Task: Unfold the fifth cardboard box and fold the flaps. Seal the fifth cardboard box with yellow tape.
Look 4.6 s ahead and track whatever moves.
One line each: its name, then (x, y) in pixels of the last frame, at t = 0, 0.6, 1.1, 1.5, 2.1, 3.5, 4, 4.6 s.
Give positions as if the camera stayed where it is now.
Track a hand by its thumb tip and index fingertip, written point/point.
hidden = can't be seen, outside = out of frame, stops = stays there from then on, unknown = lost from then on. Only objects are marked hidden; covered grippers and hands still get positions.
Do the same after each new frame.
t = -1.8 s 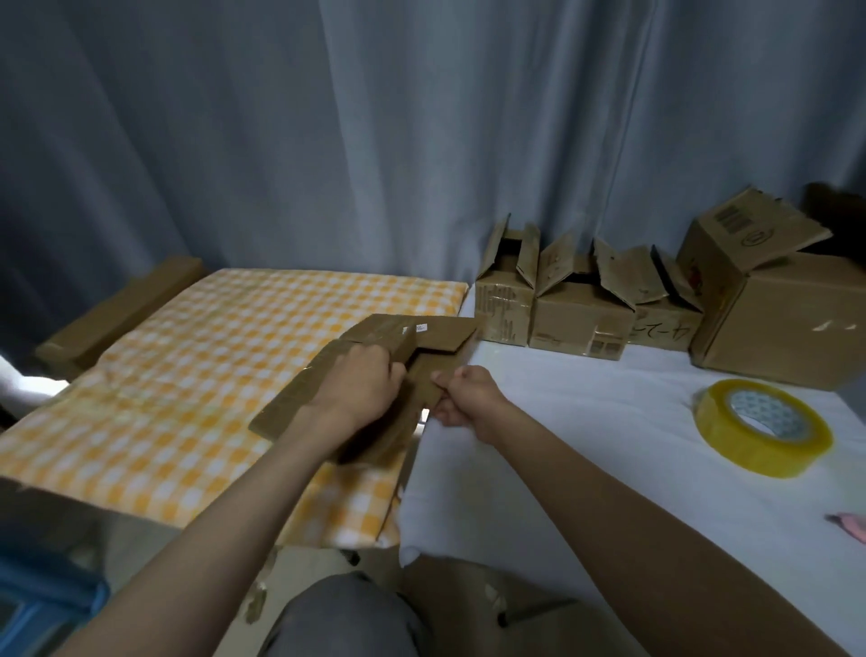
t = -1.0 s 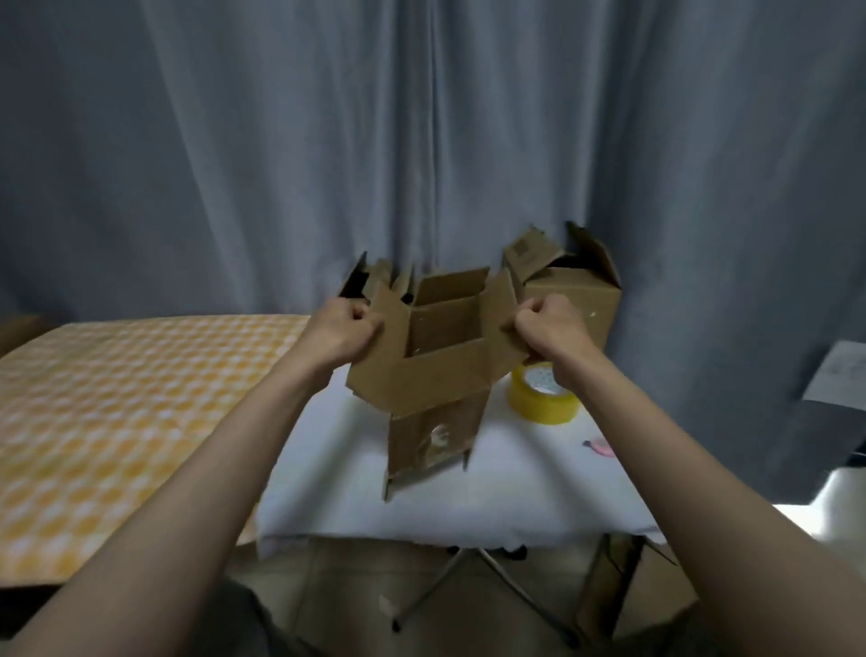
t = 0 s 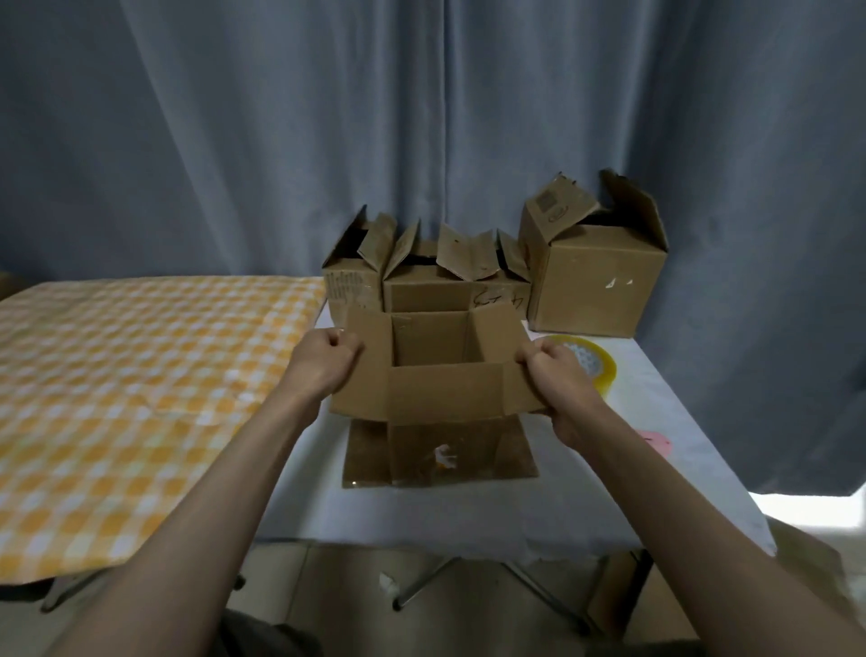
small brown cardboard box: (440, 400) (439, 399) (437, 405) (438, 405) (427, 403) (452, 410) (473, 420) (472, 426)
roll of yellow tape: (582, 366) (582, 366) (582, 366) (582, 366) (582, 366) (568, 370) (547, 306) (513, 329)
left hand: (360, 331)/(364, 352) (416, 384)/(394, 342) (441, 351)/(411, 299) (441, 404)/(408, 331) (366, 303)/(360, 301) (458, 429)/(456, 342) (554, 419)/(486, 366) (463, 320)/(468, 291)
right hand: (519, 346)/(516, 355) (487, 337)/(487, 337) (465, 382)/(486, 331) (472, 377)/(505, 324) (450, 365)/(447, 338) (579, 399)/(564, 376) (555, 342)/(556, 305) (536, 363)/(519, 327)

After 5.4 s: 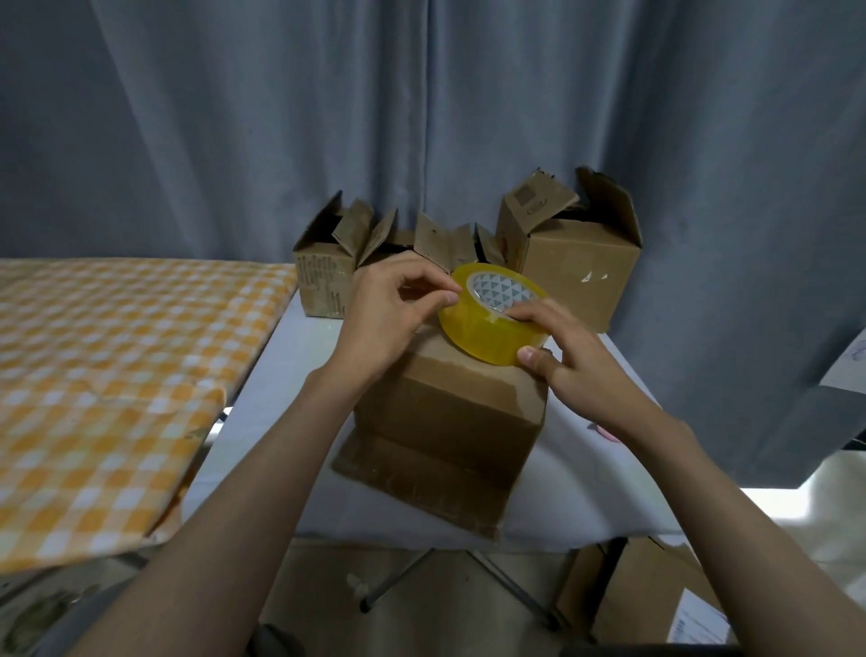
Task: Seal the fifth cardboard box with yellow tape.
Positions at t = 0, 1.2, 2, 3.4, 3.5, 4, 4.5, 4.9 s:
roll of yellow tape: (492, 312) (502, 323) (512, 289) (499, 314) (491, 316) (460, 308) (447, 301) (444, 295)
left hand: (453, 293)/(455, 284) (450, 323)/(450, 312) (471, 280)/(455, 249) (401, 276)/(396, 263) (389, 270)/(384, 258) (368, 322)/(369, 314) (371, 341)/(366, 314) (415, 346)/(387, 303)
right hand: (519, 346)/(500, 312) (524, 344)/(498, 312) (508, 318)/(527, 270) (526, 307)/(502, 259) (515, 305)/(491, 249) (477, 326)/(499, 303) (471, 323)/(494, 301) (469, 313)/(486, 295)

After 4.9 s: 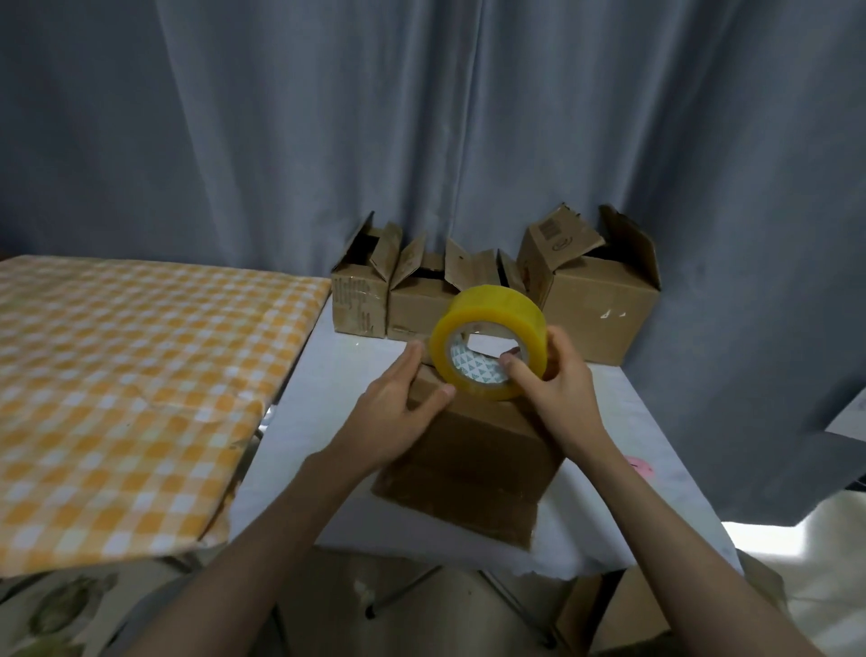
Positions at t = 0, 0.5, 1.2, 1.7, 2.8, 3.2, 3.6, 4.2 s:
small brown cardboard box: (471, 444) (472, 442) (476, 440) (479, 438) (409, 434) stops
roll of yellow tape: (489, 343) (520, 353) (568, 363) (648, 436) (550, 415) (542, 417) stops
small pink box cutter: (639, 469) (639, 469) (639, 469) hidden hidden hidden (629, 462) (574, 404)
left hand: (452, 381)/(425, 336) (453, 408)/(432, 344) (455, 410)/(445, 352) (459, 410)/(445, 354) (497, 391)/(483, 342) (498, 390)/(483, 343) (500, 388)/(488, 348) (522, 383)/(484, 359)
right hand: (504, 354)/(520, 338) (533, 357)/(551, 323) (578, 355)/(583, 323) (655, 422)/(627, 389) (560, 407)/(533, 371) (551, 426)/(539, 367) (618, 460)/(614, 457) (561, 402)/(560, 388)

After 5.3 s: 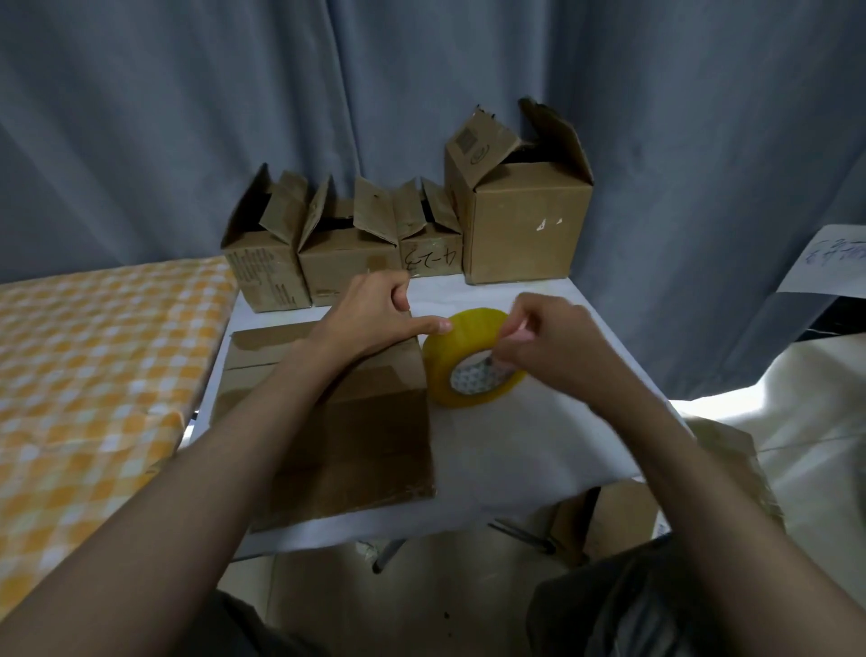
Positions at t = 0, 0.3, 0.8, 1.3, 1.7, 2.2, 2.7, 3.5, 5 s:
small brown cardboard box: (329, 413) (328, 413) (326, 411) (324, 414) (324, 414) (327, 411) (319, 397) (319, 397) (315, 409)
roll of yellow tape: (472, 356) (472, 356) (477, 358) (477, 359) (491, 342) (512, 330) (505, 356) (526, 338) (474, 338)
small pink box cutter: (516, 339) (557, 379) (560, 394) stops
left hand: (450, 323)/(401, 310) (450, 324)/(400, 308) (442, 325)/(394, 311) (417, 314)/(398, 319) (428, 332)/(402, 318) (431, 338)/(418, 309) (479, 307)/(480, 305) (486, 270)/(485, 275) (259, 359)/(232, 336)
right hand: (500, 348)/(507, 344) (549, 376)/(558, 379) (443, 316)/(417, 326) (432, 330)/(425, 332) (456, 331)/(445, 341) (502, 287)/(490, 293) (490, 302)/(490, 299) (513, 306)/(514, 300) (394, 323)/(414, 327)

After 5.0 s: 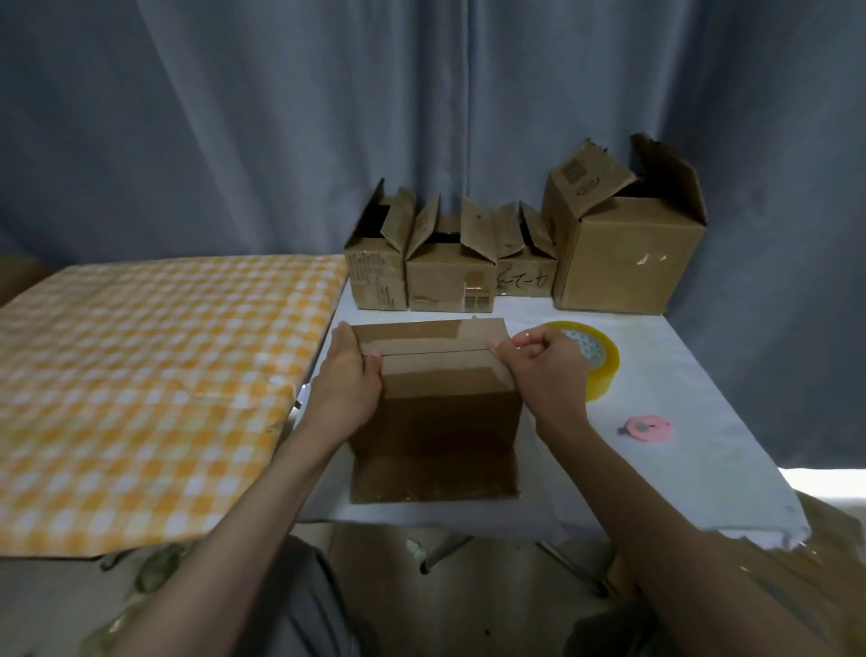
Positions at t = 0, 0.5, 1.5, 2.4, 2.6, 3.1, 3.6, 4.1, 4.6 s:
small brown cardboard box: (433, 400) (432, 404) (477, 392) (477, 392) (477, 392) (477, 392) (477, 392) (477, 392) (472, 387)
roll of yellow tape: (579, 360) (579, 360) (617, 343) (624, 375) (633, 376) (625, 386) (608, 389) (589, 394) (597, 398)
left hand: (374, 349)/(351, 327) (438, 393)/(407, 327) (582, 300)/(595, 274) (620, 324)/(625, 318) (599, 306)/(607, 310) (568, 294)/(568, 296) (493, 267)/(486, 264) (485, 284)/(482, 282) (529, 311)/(513, 308)
right hand: (497, 335)/(514, 341) (483, 357)/(472, 330) (625, 378)/(624, 346) (625, 385)/(619, 360) (639, 361)/(632, 370) (641, 324)/(620, 340) (608, 320)/(604, 346) (588, 325)/(592, 355) (590, 339)/(587, 361)

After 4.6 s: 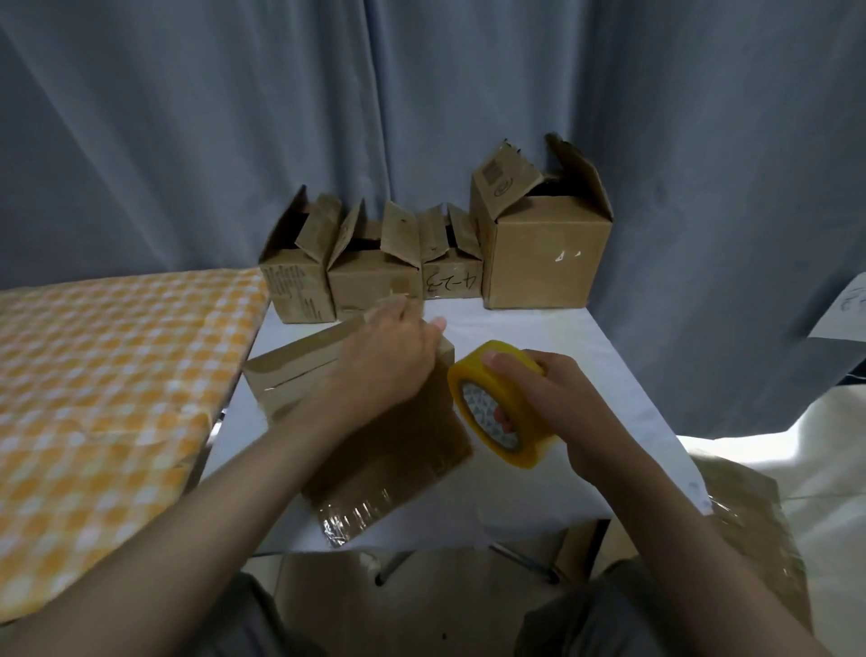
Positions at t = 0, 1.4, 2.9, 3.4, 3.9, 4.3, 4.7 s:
small brown cardboard box: (359, 410) (362, 405) (354, 405) (357, 403) (351, 391) stops
roll of yellow tape: (502, 404) (488, 434) (489, 437) (500, 453) (496, 424) stops
small pink box cutter: hidden (527, 363) hidden hidden hidden (542, 394) (542, 394)
left hand: (437, 319)/(427, 316) (486, 391)/(426, 318) (487, 388)/(424, 318) (447, 364)/(418, 334) (511, 411)/(491, 357) (509, 408)/(489, 373) (469, 375)/(482, 360)
right hand: (490, 346)/(491, 366) (515, 361)/(514, 351) (481, 352)/(482, 370) (493, 381)/(486, 386) (502, 406)/(509, 365) (505, 409)/(516, 374) (502, 419)/(513, 379)

